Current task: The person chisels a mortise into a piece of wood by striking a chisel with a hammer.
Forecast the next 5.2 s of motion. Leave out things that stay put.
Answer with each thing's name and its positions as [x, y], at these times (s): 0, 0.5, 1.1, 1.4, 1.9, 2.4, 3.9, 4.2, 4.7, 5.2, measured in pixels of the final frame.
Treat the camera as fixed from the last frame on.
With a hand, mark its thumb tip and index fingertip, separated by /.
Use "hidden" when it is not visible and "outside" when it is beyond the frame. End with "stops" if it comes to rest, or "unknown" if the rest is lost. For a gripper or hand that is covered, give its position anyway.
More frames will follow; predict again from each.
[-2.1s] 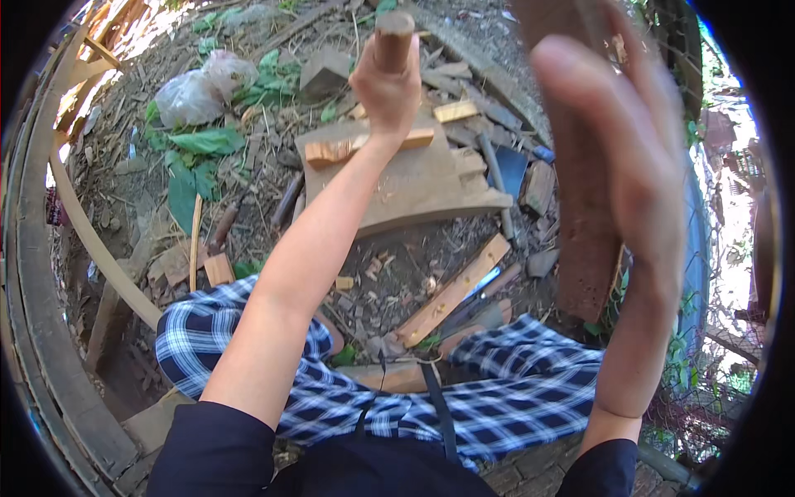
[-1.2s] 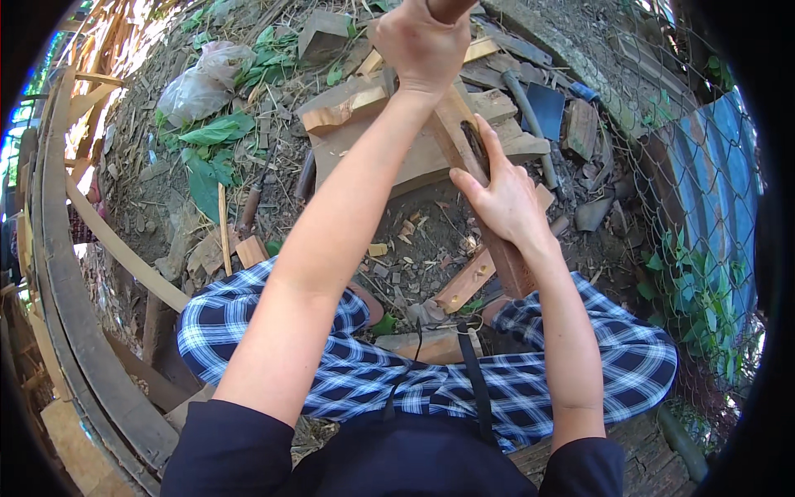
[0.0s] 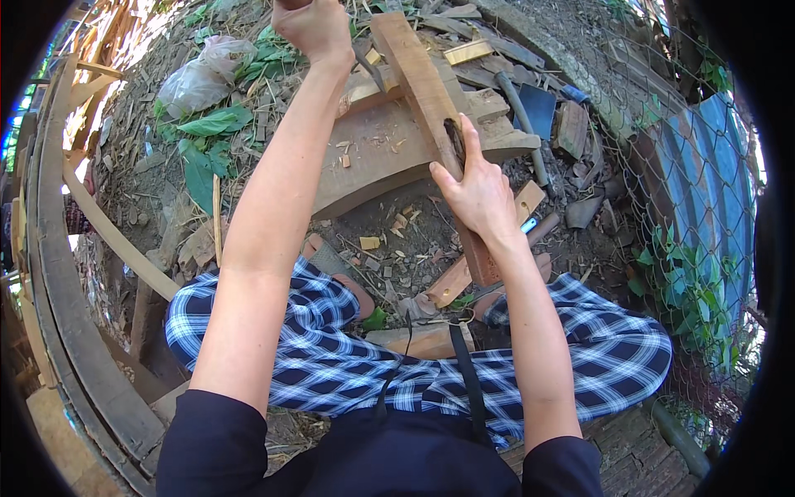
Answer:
wooden-handled chisel: [304, 12] outside [324, 1] [315, 4] [359, 43] [283, 24] outside [320, 1] [407, 17] [267, 23]
long curved wooden beam with slot (mallet): [445, 130] [472, 121] [492, 84] [449, 134] [441, 135] [456, 139] [534, 16] [474, 95] [450, 135] [447, 125]
left hand: outside outside outside outside [383, 8]/[373, 10] outside outside outside [443, 6]/[429, 13] outside
right hand: [436, 169]/[468, 115] [466, 144]/[497, 95] [481, 128]/[507, 56] [447, 181]/[472, 123] [435, 177]/[464, 121] [454, 155]/[463, 130] [509, 52]/outside [457, 123]/[493, 69] [444, 177]/[474, 119] [445, 168]/[474, 110]

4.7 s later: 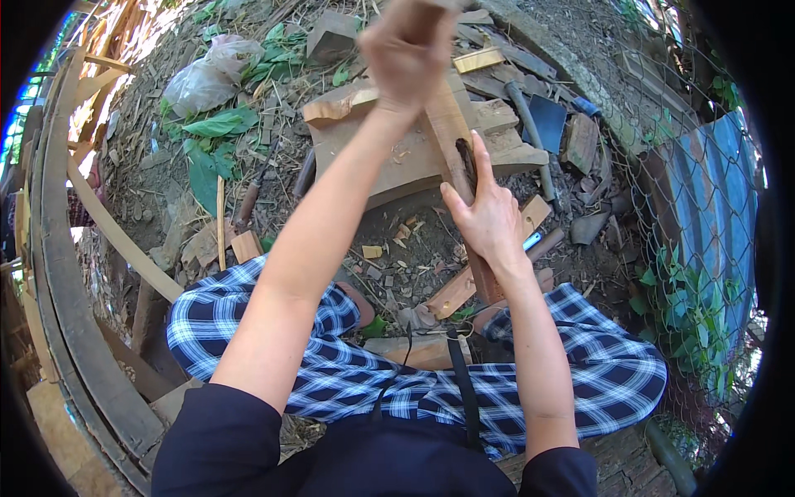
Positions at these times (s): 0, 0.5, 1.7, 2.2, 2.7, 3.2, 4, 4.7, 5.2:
wooden-handled chisel: [416, 27] [272, 31] outside outside [270, 16] [281, 12] [301, 6] [311, 2] [310, 4]
long curved wooden beam with slot (mallet): [457, 149] [455, 139] [617, 57] [458, 144] [450, 145] [370, 89] [454, 145] stops
left hand: [454, 17]/[439, 24] outside outside outside outside/[294, 6] [317, 63]/[320, 64] outside outside outside
right hand: [449, 192]/[482, 133] [450, 183]/[482, 124] [542, 104]/[591, 3] [450, 184]/[488, 129] [445, 196]/[479, 136] [391, 190]/[429, 36] [451, 196]/[483, 140] stops

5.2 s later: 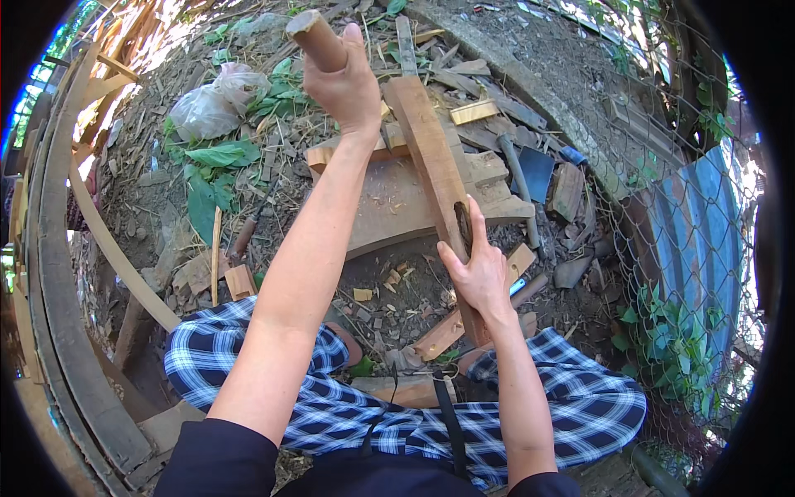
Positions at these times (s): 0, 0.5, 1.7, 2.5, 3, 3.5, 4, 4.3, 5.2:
wooden-handled chisel: [327, 52] [386, 54] [318, 56] [270, 99] [329, 52] [400, 60] [367, 64] [320, 76] [266, 123]
long curved wooden beam with slot (mallet): [447, 199] [649, 99] [441, 196] [451, 198] [446, 198] [534, 164] [494, 165] [445, 195] [439, 200]
left hand: [356, 29]/[351, 48] [408, 41]/[393, 47] [356, 33]/[350, 54] [260, 59]/[271, 76] [354, 33]/[350, 55] [426, 48]/[409, 52] [398, 46]/[387, 57] [356, 50]/[349, 67] [244, 86]/[255, 100]
right hand: [443, 247]/[474, 197] [564, 152]/[608, 13] [439, 243]/[469, 190] [446, 236]/[471, 185] [443, 238]/[470, 186] [525, 196]/[555, 137] [470, 210]/[510, 139] [439, 238]/[473, 182] [432, 233]/[464, 184]

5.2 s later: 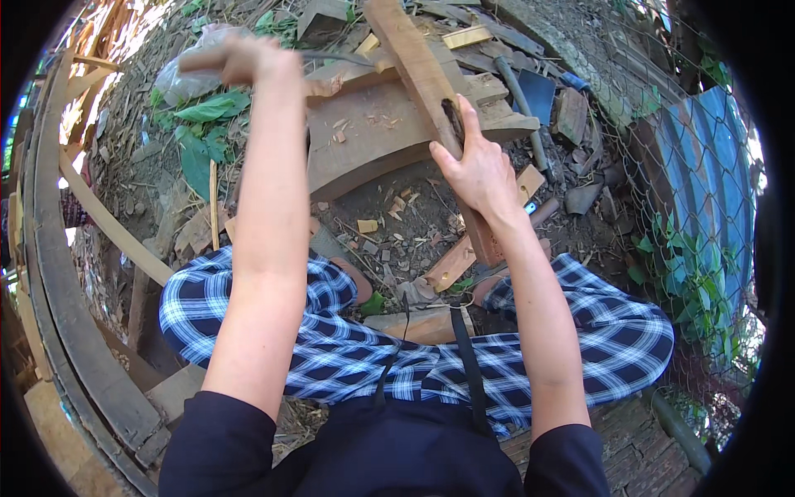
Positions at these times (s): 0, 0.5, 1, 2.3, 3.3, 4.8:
wooden-handled chisel: [255, 58] [291, 16] hidden outside outside outside
long curved wooden beam with slot (mallet): [442, 114] [446, 112] [447, 114] [447, 110] [450, 113] [459, 106]
left hand: [229, 27]/[241, 39] outside outside outside outside outside
right hand: [438, 148]/[468, 98] [438, 148]/[469, 98] [438, 149]/[468, 99] [446, 155]/[476, 99] [444, 152]/[476, 97] [451, 138]/[485, 85]

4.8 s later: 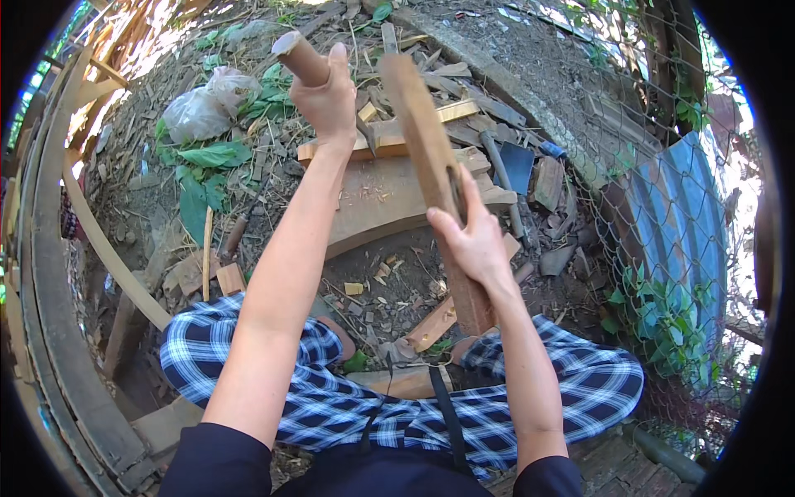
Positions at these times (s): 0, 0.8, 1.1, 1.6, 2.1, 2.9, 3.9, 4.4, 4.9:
wooden-handled chisel: [313, 70] [279, 84] [257, 112] [300, 70] [322, 55] [397, 67] [341, 66] [288, 86] [280, 83]
long curved wooden beam with slot (mallet): [441, 184] [422, 187] [424, 185] [424, 187] [435, 191] [490, 119] [427, 188] [430, 189] [424, 184]
left hand: [340, 46]/[336, 65] [294, 58]/[295, 66] [235, 73]/[244, 90] [310, 34]/[314, 61] [343, 36]/[343, 56] [416, 54]/[399, 59] [381, 45]/[372, 60] [297, 65]/[286, 71] [273, 46]/[277, 65]
right hand: [433, 214]/[465, 163] [418, 226]/[451, 178] [419, 224]/[452, 177] [416, 226]/[450, 179] [427, 221]/[459, 176] [488, 171]/[511, 79] [423, 229]/[451, 171] stops

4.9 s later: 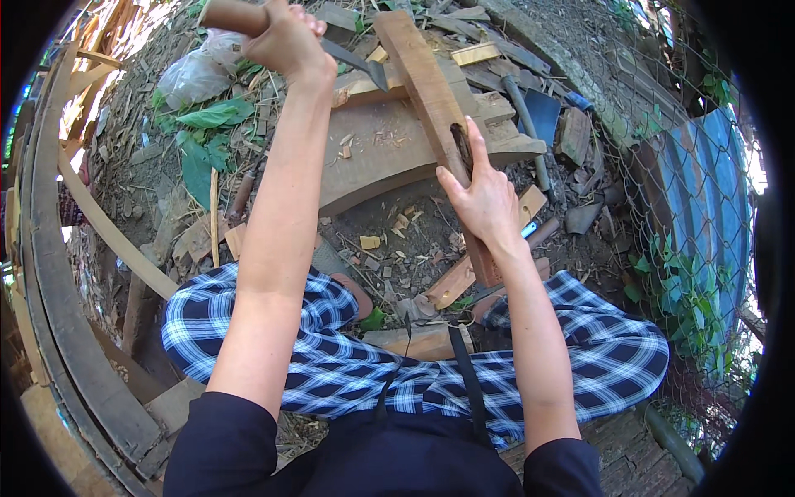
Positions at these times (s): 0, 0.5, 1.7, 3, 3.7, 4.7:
wooden-handled chisel: [280, 30] [325, 4] outside [374, 75] [335, 33] [318, 25]
long curved wooden beam with slot (mallet): [447, 130] [450, 130] [450, 139] [483, 145] [485, 151] [492, 105]
small notched wood block: [366, 87] [366, 87] [366, 87] [395, 90] [384, 104] [384, 104]
left hand: outside/[275, 12] outside outside [374, 109]/[368, 78] outside outside/[341, 15]
right hand: [443, 175]/[476, 118] [445, 174]/[475, 116] [446, 180]/[475, 121] [479, 170]/[493, 131] [481, 178]/[498, 144] [488, 166]/[514, 108]

